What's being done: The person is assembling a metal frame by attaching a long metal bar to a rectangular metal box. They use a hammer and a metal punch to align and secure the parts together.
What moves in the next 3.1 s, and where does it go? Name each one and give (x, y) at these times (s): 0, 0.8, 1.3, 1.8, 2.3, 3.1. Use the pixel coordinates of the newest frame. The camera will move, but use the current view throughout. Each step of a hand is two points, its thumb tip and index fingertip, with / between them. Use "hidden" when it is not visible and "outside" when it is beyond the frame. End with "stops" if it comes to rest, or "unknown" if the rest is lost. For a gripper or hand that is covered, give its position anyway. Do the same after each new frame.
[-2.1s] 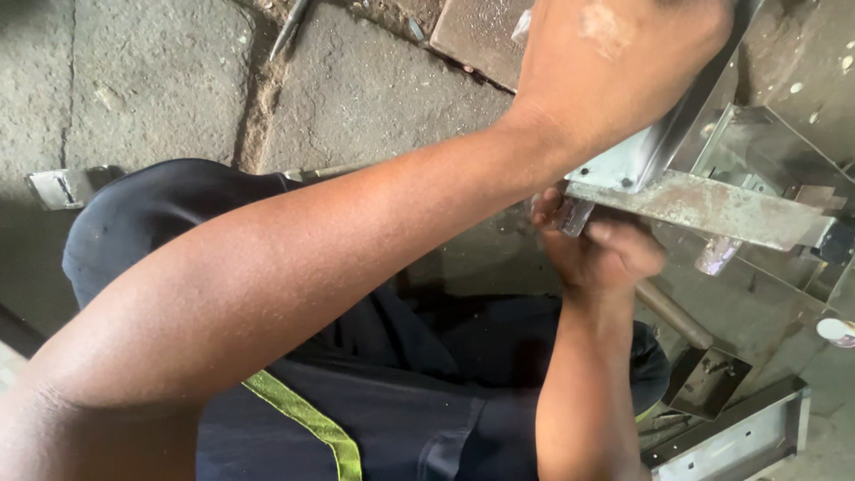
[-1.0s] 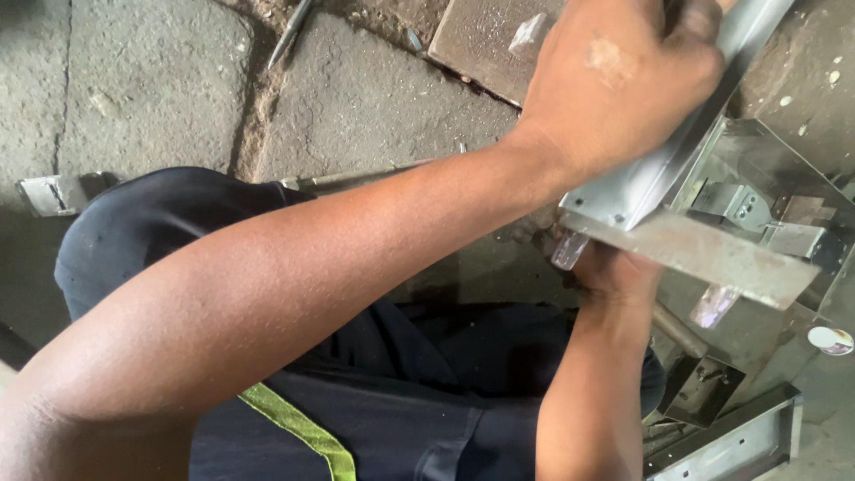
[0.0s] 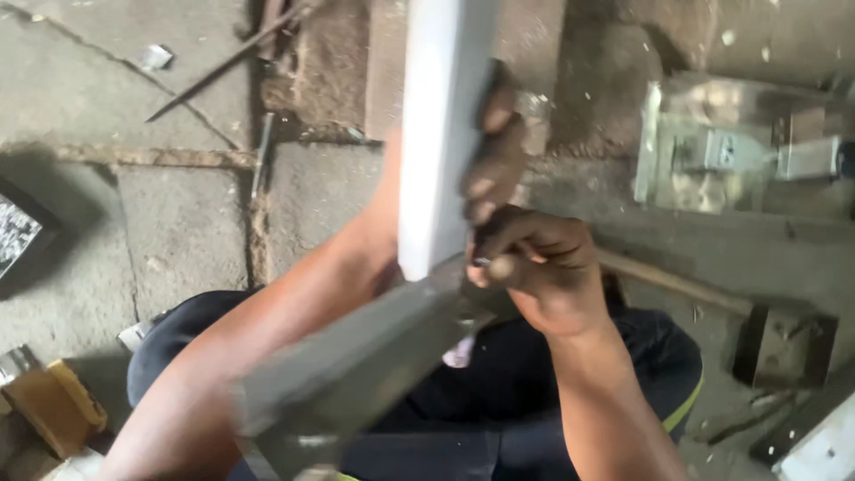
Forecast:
long metal bar with angle bracket: (444, 94) (440, 119) (440, 119) (458, 105) (783, 253) (691, 287)
left hand: (470, 80)/(491, 131) (467, 75)/(480, 133) (470, 103)/(481, 136) (477, 66)/(456, 108) (524, 241)/(535, 226) (519, 205)/(524, 190)
right hand: (497, 269)/(488, 258) (471, 265)/(467, 260) (465, 259)/(461, 252) (602, 171)/(591, 167) (708, 332)/(762, 308) (634, 304)/(670, 284)

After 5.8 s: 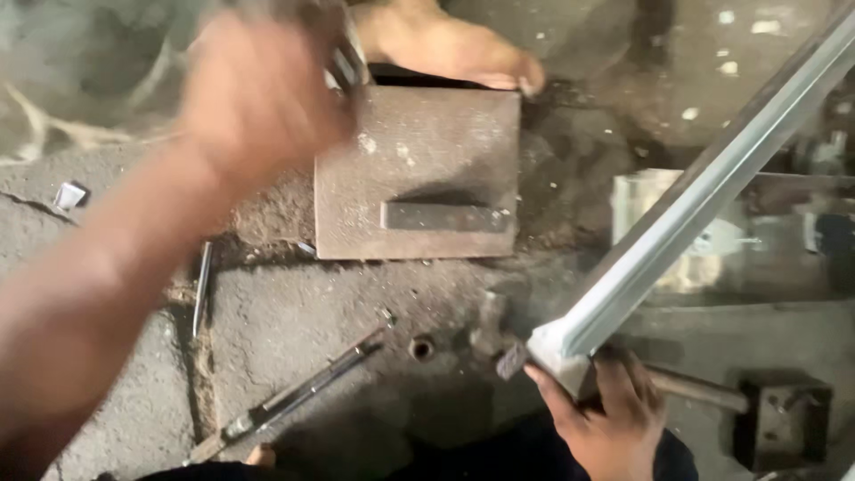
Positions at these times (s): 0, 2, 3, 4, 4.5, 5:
long metal bar with angle bracket: (708, 187) (697, 353) (622, 161) (632, 156) (647, 180) (658, 193)
wooden-handled hammer: (655, 378) (655, 378) (655, 378) (655, 378) (655, 378) (618, 389)
metal punch: hidden outside (398, 193) (467, 225) (498, 245) (498, 234)
left hand: (344, 78)/(294, 63) outside (402, 183)/(403, 180) (486, 244)/(466, 231) (504, 265)/(494, 236) (499, 257)/(489, 223)
right hand: (534, 374)/(586, 360) (582, 378)/(640, 369) (494, 310)/(548, 307) (481, 306)/(532, 301) (476, 311)/(527, 299) (619, 414)/(636, 371)

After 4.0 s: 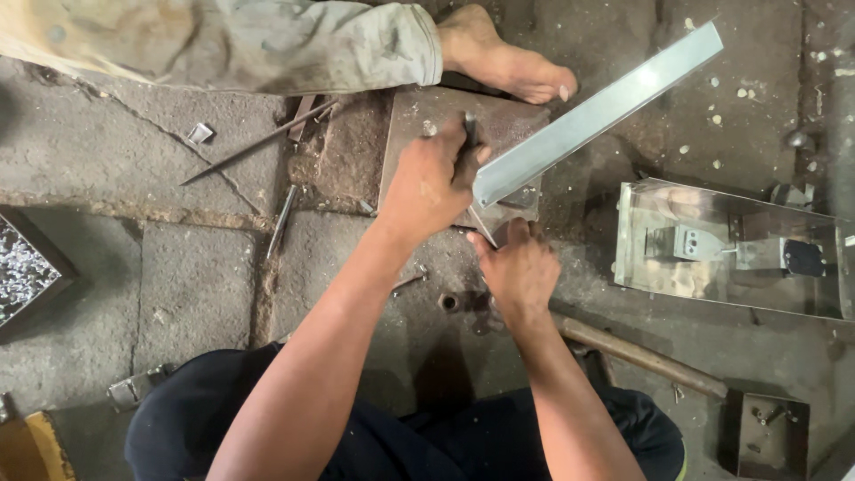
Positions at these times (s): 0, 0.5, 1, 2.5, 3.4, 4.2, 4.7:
long metal bar with angle bracket: (594, 116) (601, 123) (606, 125) (593, 106) (601, 131) (652, 210) (673, 196)
wooden-handled hammer: (601, 342) (601, 342) (576, 326) (559, 272) (529, 380) (533, 439) (533, 439)
metal punch: (469, 134) (487, 157) (486, 150) hidden (484, 156) (572, 237) (465, 246)
left hand: (482, 149)/(468, 139) (493, 173)/(488, 151) (490, 172)/(484, 146) (478, 177)/(480, 166) (482, 176)/(476, 163) (551, 250)/(552, 227) (527, 246)/(505, 256)
right hand: (471, 237)/(512, 236) (466, 237)/(508, 232) (579, 349)/(595, 315) (579, 332)/(593, 328) (526, 408)/(526, 433) (497, 282)/(502, 266) (476, 287)/(496, 293)

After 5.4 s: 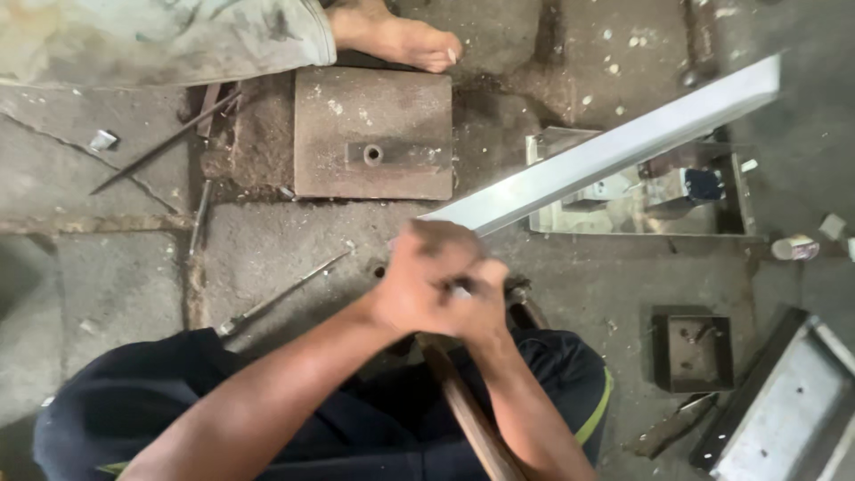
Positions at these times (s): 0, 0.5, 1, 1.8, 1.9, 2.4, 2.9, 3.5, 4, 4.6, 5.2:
long metal bar with angle bracket: (594, 158) (579, 151) (551, 162) (595, 158) (581, 164) (452, 227) (260, 171) (264, 167) (263, 176) (260, 170) (268, 171)
wooden-handled hammer: (461, 408) (461, 408) (461, 408) (461, 408) (461, 408) (461, 408) (461, 408) (514, 363) (542, 224) (480, 193) (514, 177)
metal punch: (458, 289) (474, 284) (462, 247) (405, 206) (417, 242) (406, 249) (392, 257) stops
left hand: (486, 267)/(456, 275) (501, 263)/(471, 269) (485, 241)/(463, 250) (398, 218)/(396, 191) (425, 240)/(418, 184) (451, 260)/(462, 197) (357, 195)/(365, 140) (341, 193)/(361, 150) (333, 194)/(359, 155) (336, 194)/(358, 159) (343, 194)/(362, 155)
right hand: (464, 267)/(448, 257) (445, 268)/(441, 259) (427, 282)/(431, 265) (454, 262)/(483, 255) (460, 278)/(484, 266) (611, 335)/(565, 329) (432, 316)/(458, 320) (475, 352)/(486, 338) (529, 231)/(541, 234) (469, 198)/(499, 197) (486, 185)/(507, 195)

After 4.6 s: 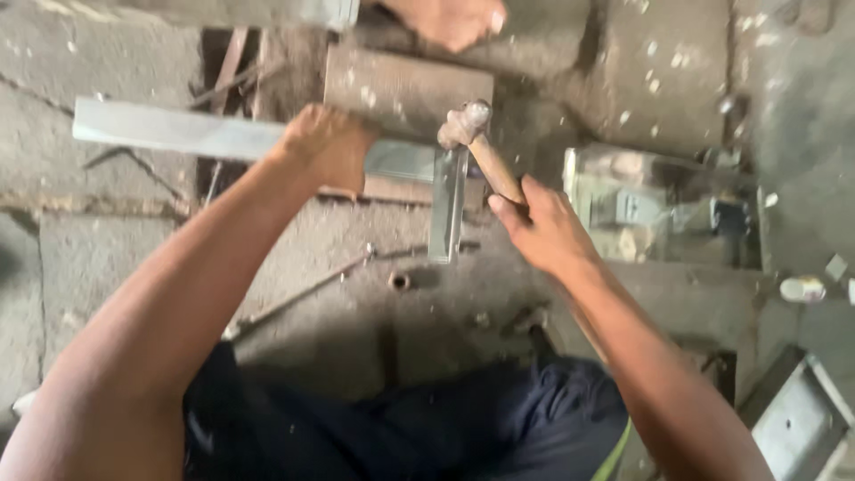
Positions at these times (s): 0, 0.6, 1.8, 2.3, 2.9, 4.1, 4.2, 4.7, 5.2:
long metal bar with angle bracket: (265, 140) (272, 141) (242, 189) (293, 243) (263, 246) (316, 207) (336, 207) (423, 298) (458, 337)
wooden-handled hammer: (514, 198) (554, 185) (540, 283) (575, 344) stops
left hand: (348, 177)/(374, 140) (354, 176)/(377, 136) (344, 195)/(347, 145) (399, 248)/(397, 187) (392, 241)/(401, 206) (405, 250)/(428, 214) (406, 257)/(433, 217) (416, 291)/(428, 222) (383, 300)/(420, 257)
right hand: (496, 199)/(525, 201) (518, 189)/(535, 201) (536, 243)/(540, 238) (688, 278)/(682, 263) (571, 248)/(571, 230) (553, 273)/(551, 248) (559, 303)/(552, 275) (467, 413)/(450, 367) (292, 398)/(211, 396)

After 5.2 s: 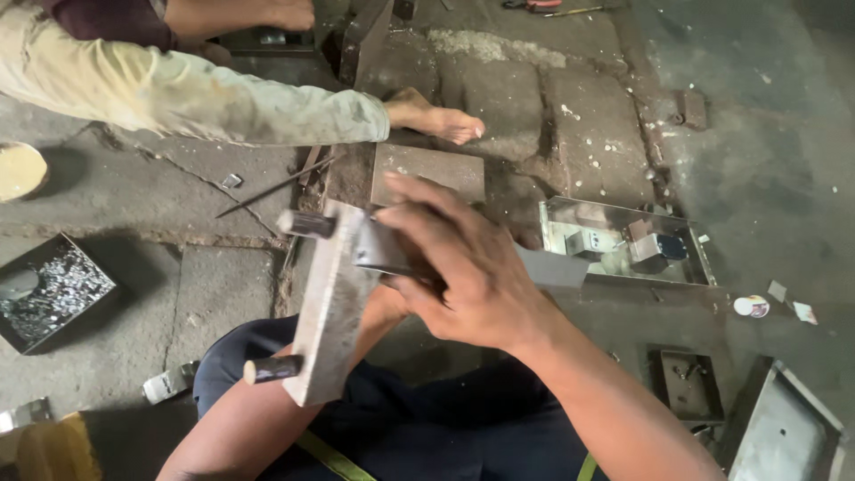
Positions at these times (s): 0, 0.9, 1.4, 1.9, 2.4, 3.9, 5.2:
long metal bar with angle bracket: (481, 261) (636, 279) (627, 300) (596, 307) (603, 321) (755, 360) (510, 224)
wooden-handled hammer: (573, 352) (573, 352) (573, 352) (573, 352) (573, 352) (584, 315) (526, 329)
rectangular metal box with inner fittings: (623, 244) (623, 244) (623, 244) (623, 244) (623, 244) (623, 244) (449, 231)
left hand: (431, 264)/(450, 248) (479, 239)/(492, 215) (486, 255)/(490, 224) (482, 255)/(486, 212) (488, 263)/(493, 240) (543, 334)/(533, 321) (333, 213)/(324, 220)
right hand: (394, 285)/(390, 218) (524, 281)/(516, 232) (511, 294)/(505, 240) (503, 303)/(501, 249) (518, 310)/(520, 265) (716, 360)/(745, 337) (429, 215)/(422, 173)

